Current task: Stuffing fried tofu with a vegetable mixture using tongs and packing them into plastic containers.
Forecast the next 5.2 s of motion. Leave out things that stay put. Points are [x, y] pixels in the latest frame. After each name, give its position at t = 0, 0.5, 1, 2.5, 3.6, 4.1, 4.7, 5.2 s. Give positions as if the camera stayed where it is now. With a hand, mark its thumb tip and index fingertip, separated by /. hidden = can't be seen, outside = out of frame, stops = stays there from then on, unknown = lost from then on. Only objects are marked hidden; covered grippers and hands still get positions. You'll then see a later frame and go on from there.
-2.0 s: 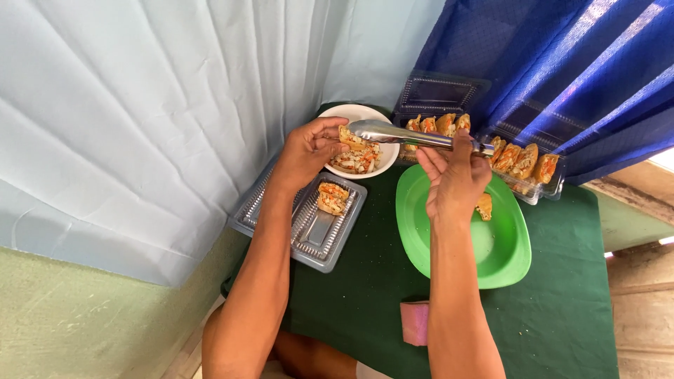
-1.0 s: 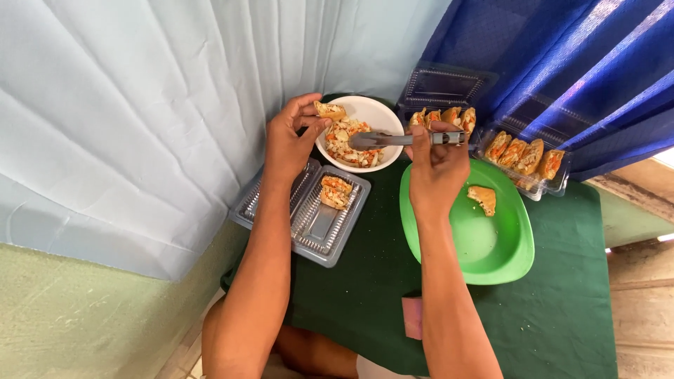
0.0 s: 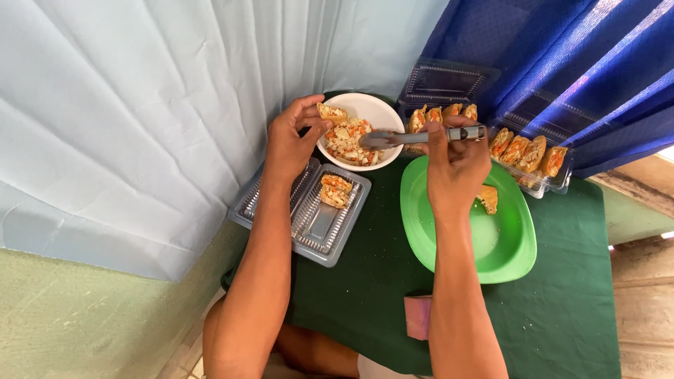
metal tongs: [421, 137] [418, 139] [434, 127] [412, 134] [427, 131] [420, 124] [429, 124] [399, 138]
stuffed fried tofu piece: [334, 114] [333, 113] [346, 124] [331, 109] [334, 115] [341, 121] [339, 118] [332, 111]
left hand: [332, 123]/[324, 100] [332, 123]/[324, 100] [343, 137]/[340, 109] [330, 120]/[320, 99] [331, 124]/[325, 102] [336, 134]/[334, 103] [335, 130]/[331, 100] [331, 120]/[323, 98]
right hand: [432, 123]/[445, 120] [424, 125]/[438, 121] [483, 119]/[481, 118] [425, 123]/[436, 124] [454, 120]/[459, 120] [462, 119]/[466, 115] [473, 121]/[468, 119] [409, 125]/[422, 125]

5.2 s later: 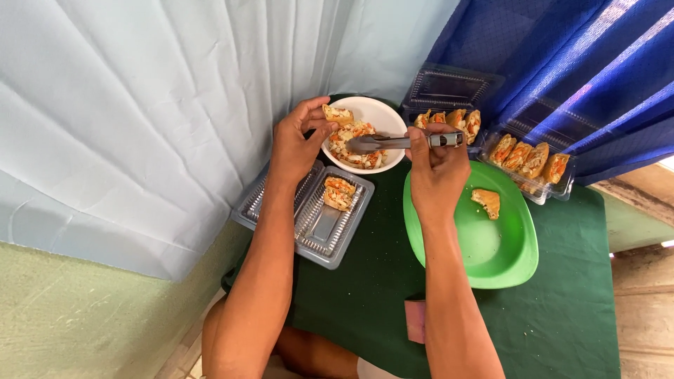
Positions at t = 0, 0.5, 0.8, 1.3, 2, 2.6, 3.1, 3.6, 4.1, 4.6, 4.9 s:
metal tongs: [404, 142] [404, 141] [400, 141] [429, 137] [434, 128] [440, 127] [419, 135] [403, 134] [408, 123] [422, 110] [402, 128]
stuffed fried tofu piece: [338, 114] [338, 116] [339, 116] [340, 119] [350, 125] [349, 125] [342, 118] [342, 106] [337, 122] [330, 124] [331, 122]
left hand: [337, 123]/[329, 101] [337, 126]/[330, 102] [337, 125]/[329, 102] [336, 127]/[331, 102] [344, 136]/[344, 108] [346, 137]/[342, 109] [343, 131]/[340, 115] [344, 117]/[339, 100] [339, 134]/[332, 117] [333, 141]/[327, 121] [335, 134]/[327, 119]
right hand: [415, 129]/[427, 129] [411, 131]/[423, 129] [403, 134]/[416, 130] [454, 126]/[457, 122] [477, 120]/[477, 121] [485, 123]/[483, 125] [434, 121]/[442, 120] [409, 123]/[426, 118] [410, 109]/[428, 104] [429, 96]/[442, 86] [418, 106]/[421, 114]

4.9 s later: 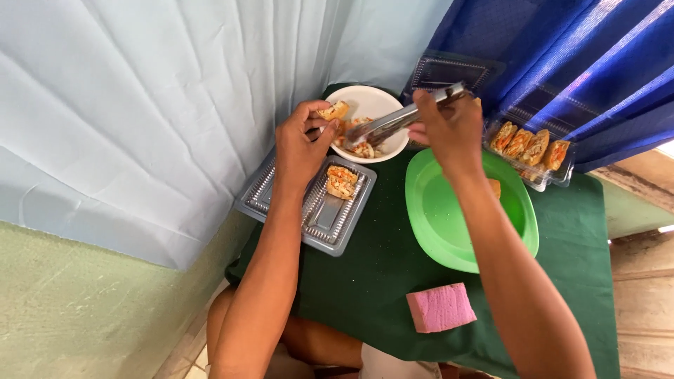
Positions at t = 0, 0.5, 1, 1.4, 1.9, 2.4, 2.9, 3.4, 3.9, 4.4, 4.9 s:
metal tongs: [404, 116] [397, 105] [432, 96] [423, 104] [427, 101] [431, 86] [433, 90] [420, 111] [428, 108] [431, 108] [426, 114]
stuffed fried tofu piece: [333, 111] [334, 112] [336, 113] [336, 114] [337, 118] [344, 121] [344, 121] [345, 124] [349, 125] stops
left hand: [337, 123]/[329, 107] [336, 124]/[328, 110] [337, 131]/[331, 110] [337, 132]/[328, 104] [335, 136]/[331, 103] [337, 137]/[337, 97] [340, 137]/[337, 96] [341, 136]/[337, 95] [345, 138]/[344, 105] [348, 137]/[345, 100] [350, 141]/[347, 103]
right hand: [420, 93]/[423, 102] [399, 95]/[412, 88] [438, 84]/[452, 78] [424, 93]/[437, 86] [431, 89]/[441, 78] [448, 72]/[462, 57] [463, 78]/[473, 63] [460, 94]/[454, 104] [460, 88]/[461, 93] [474, 89]/[471, 93] [466, 94]/[462, 101]

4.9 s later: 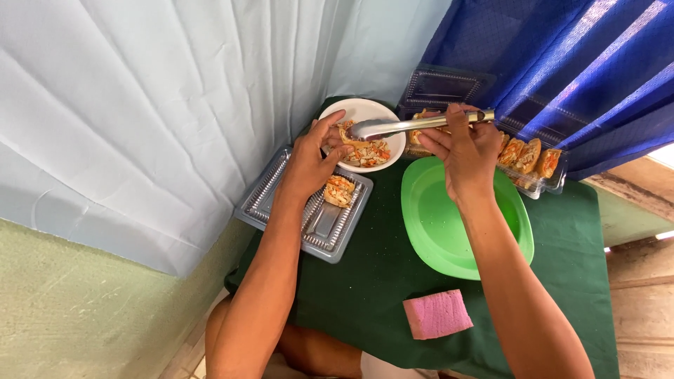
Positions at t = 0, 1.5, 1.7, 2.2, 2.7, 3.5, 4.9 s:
metal tongs: [420, 123] [400, 116] [397, 117] [414, 109] [402, 118] [420, 103] [422, 108]
stuffed fried tofu piece: [351, 135] [341, 124] [338, 123] [338, 125] [337, 125] [342, 128] [347, 128]
left hand: [348, 149]/[344, 113] [336, 131]/[339, 118] [336, 131]/[337, 118] [334, 137]/[333, 118] [336, 135]/[330, 108] [336, 140]/[329, 103] [338, 142]/[330, 104]
right hand: [458, 104]/[454, 110] [401, 103]/[412, 98] [399, 110]/[411, 103] [418, 96]/[430, 92] [406, 104]/[415, 100] [453, 81]/[453, 81] [461, 92]/[459, 94]

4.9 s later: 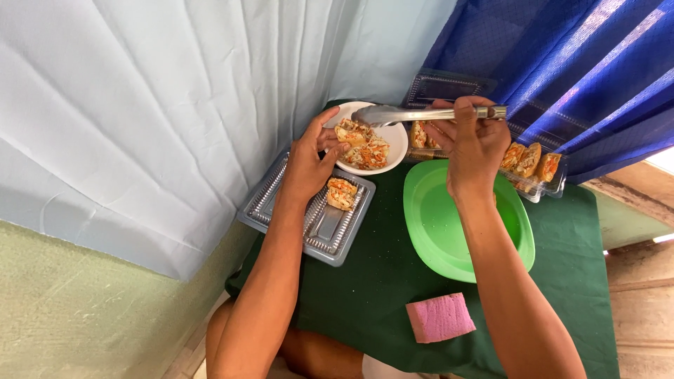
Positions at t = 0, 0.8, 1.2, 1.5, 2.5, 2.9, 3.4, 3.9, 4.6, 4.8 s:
metal tongs: [428, 114] [406, 129] [438, 133] [418, 130] [395, 155] [404, 167] [394, 165] stops
stuffed fried tofu piece: [352, 133] [350, 133] [352, 134] [352, 132] [353, 136] [362, 160] [388, 243] [390, 254] stops
left hand: [343, 147]/[335, 109] [343, 147]/[339, 112] [345, 147]/[342, 113] [348, 150]/[341, 115] [346, 149]/[342, 115] [358, 174]/[349, 136] [386, 257]/[374, 226] [388, 268]/[377, 242] [388, 260]/[382, 233] [387, 259]/[382, 232]
right hand: [467, 99]/[464, 101] [441, 114]/[433, 129] [476, 118]/[469, 132] [456, 111]/[451, 123] [400, 172]/[414, 155] [447, 167]/[459, 159] [421, 247]/[420, 243] [411, 251]/[412, 249] [394, 257]/[410, 240] [394, 256]/[409, 239]

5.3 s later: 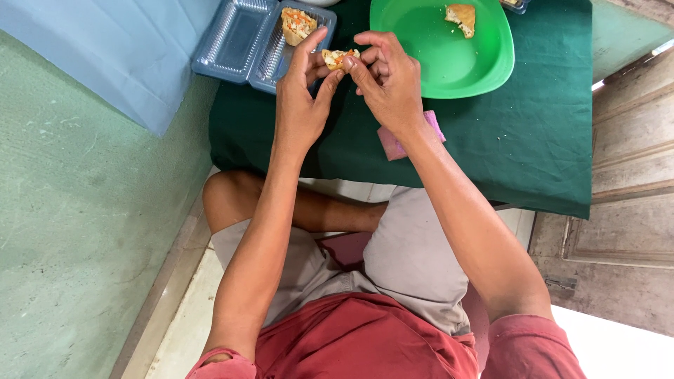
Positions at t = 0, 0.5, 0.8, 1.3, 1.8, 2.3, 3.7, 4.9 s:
stuffed fried tofu piece: [340, 59] [339, 60] [339, 55] outside outside outside outside outside
left hand: [342, 76]/[325, 31] [344, 74]/[327, 31] [338, 71]/[324, 26] outside outside outside outside outside
right hand: [346, 63]/[357, 40] [349, 59]/[357, 49] [359, 43]/[363, 41] outside outside outside outside outside

